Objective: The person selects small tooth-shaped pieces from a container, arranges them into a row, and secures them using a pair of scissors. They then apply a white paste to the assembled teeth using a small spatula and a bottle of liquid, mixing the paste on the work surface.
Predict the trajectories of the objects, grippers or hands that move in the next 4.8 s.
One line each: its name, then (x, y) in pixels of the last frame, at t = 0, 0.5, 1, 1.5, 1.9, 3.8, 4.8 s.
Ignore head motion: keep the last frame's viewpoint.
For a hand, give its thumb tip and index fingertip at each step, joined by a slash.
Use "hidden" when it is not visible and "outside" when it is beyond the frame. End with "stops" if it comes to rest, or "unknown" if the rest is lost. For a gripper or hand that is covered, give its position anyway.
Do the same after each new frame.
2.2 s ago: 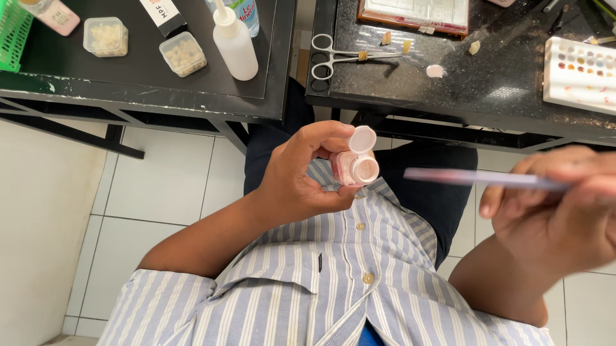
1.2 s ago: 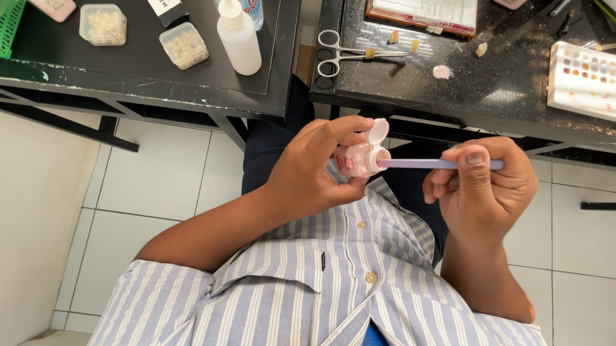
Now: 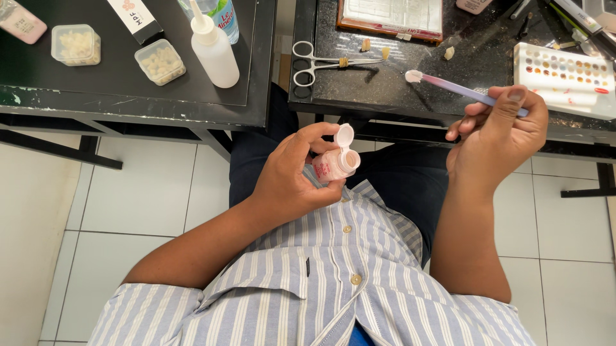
lilac plastic spatula: (469, 93) (467, 95) (464, 98) (459, 102) (458, 104) (481, 94) (455, 96)
left hand: (341, 182)/(337, 129) (339, 180)/(335, 128) (338, 180)/(334, 128) (338, 180)/(334, 128) (338, 181)/(333, 127) outside (438, 17)/(407, 15)
right hand: (523, 90)/(493, 103) (504, 105)/(483, 107) (492, 111)/(479, 110) (485, 115)/(475, 117) (483, 119)/(473, 118) (491, 109)/(493, 99) (473, 108)/(470, 92)

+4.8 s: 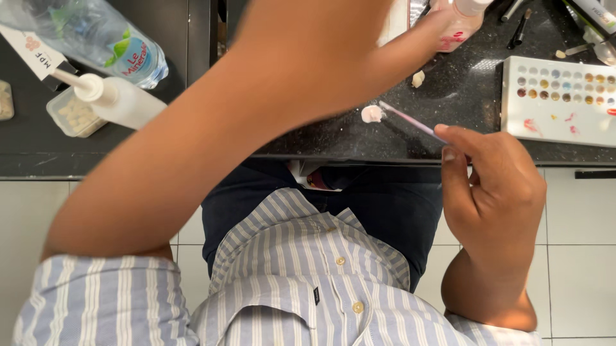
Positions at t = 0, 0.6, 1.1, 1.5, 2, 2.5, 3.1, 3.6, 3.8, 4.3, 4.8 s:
lilac plastic spatula: (428, 131) (418, 144) (418, 152) (423, 150) (426, 145) (414, 154) (406, 164) (411, 159) (413, 156) (412, 155) (417, 153)
left hand: (392, 44)/(354, 40) (272, 140)/(261, 126) (330, 183)/(327, 170) (345, 167)/(340, 157) (338, 168)/(336, 161) stops
right hand: (452, 145)/(446, 128) (437, 163)/(435, 143) (444, 172)/(441, 157) (444, 168)/(440, 149) (447, 166)/(444, 145) (430, 171)/(430, 152) (428, 184)/(427, 171) (422, 179)/(428, 165) (426, 175)/(429, 159) (429, 178)/(429, 162) (439, 169)/(435, 153)

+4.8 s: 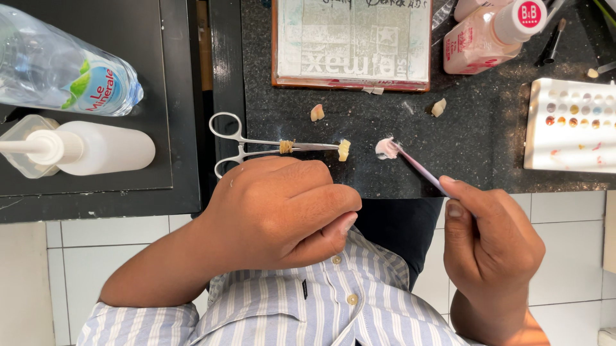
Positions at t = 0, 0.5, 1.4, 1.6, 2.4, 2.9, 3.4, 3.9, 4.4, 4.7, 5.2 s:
lilac plastic spatula: (429, 177) (430, 180) (419, 179) (421, 179) (428, 182) (433, 182) (419, 182) (447, 177) (450, 123) (447, 128) (434, 136)
right hand: (453, 195)/(450, 180) (447, 205)/(449, 192) (441, 203)/(440, 189) (438, 202)/(440, 189) (453, 201)/(451, 191) (452, 203)/(453, 192) (437, 205)/(440, 192) (470, 197)/(466, 181) (482, 123)/(478, 117) (479, 119)/(475, 123) (470, 127)/(459, 125)

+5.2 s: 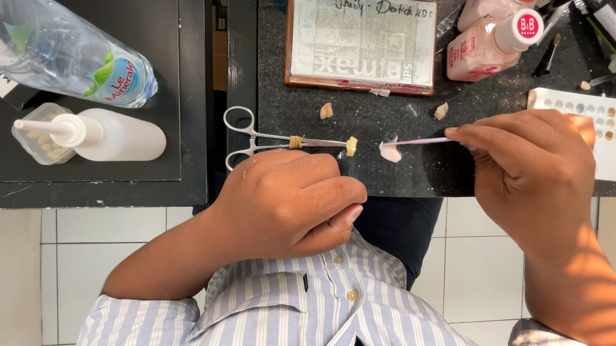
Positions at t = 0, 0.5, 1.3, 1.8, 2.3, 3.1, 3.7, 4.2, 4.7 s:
lilac plastic spatula: (435, 140) (441, 158) (443, 146) (473, 164) (411, 190) (416, 178) (440, 176) (417, 175) (430, 180)
right hand: (470, 132)/(459, 130) (480, 148)/(467, 145) (483, 144)/(469, 142) (491, 179)/(492, 177) (431, 215)/(436, 203) (435, 214)/(433, 195) (458, 208)/(456, 191) (432, 209)/(431, 190) (440, 213)/(444, 195)

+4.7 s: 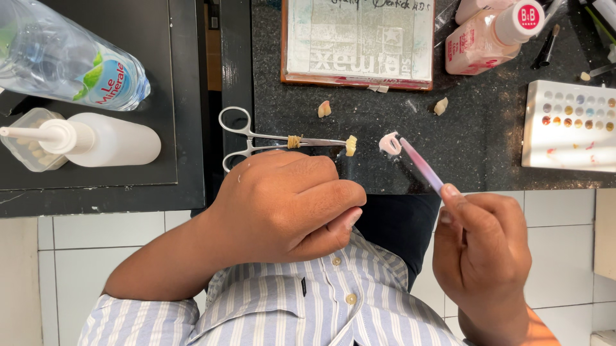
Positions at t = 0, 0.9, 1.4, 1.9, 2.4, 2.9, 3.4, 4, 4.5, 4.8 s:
lilac plastic spatula: (430, 176) (414, 175) (413, 173) (433, 179) (407, 176) (419, 173) (430, 171) (426, 174) (410, 172) (421, 174)
right hand: (441, 209)/(444, 191) (436, 211)/(437, 192) (429, 206)/(430, 187) (449, 209)/(448, 191) (426, 212)/(425, 192) (437, 206)/(436, 187) (451, 197)/(449, 181) (449, 203)/(446, 184) (430, 212)/(429, 188) (436, 207)/(436, 188)

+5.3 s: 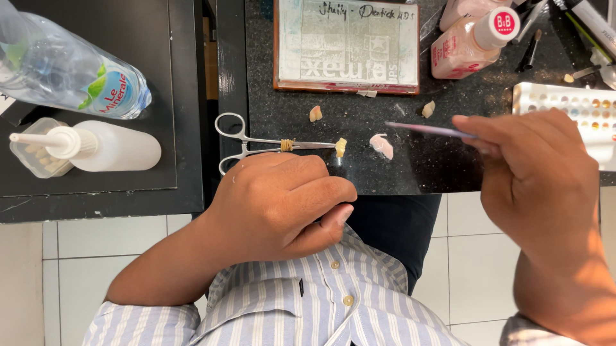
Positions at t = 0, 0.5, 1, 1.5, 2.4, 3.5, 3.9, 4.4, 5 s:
lilac plastic spatula: (443, 132) (429, 132) (435, 171) (419, 167) (412, 182) (409, 174) (426, 170) (412, 168) (419, 166)
right hand: (493, 139)/(466, 122) (475, 130)/(449, 119) (452, 191)/(450, 167) (440, 194)/(435, 166) (439, 212)/(430, 179) (431, 203)/(427, 175) (442, 197)/(438, 172) (430, 200)/(428, 173) (440, 196)/(434, 172)

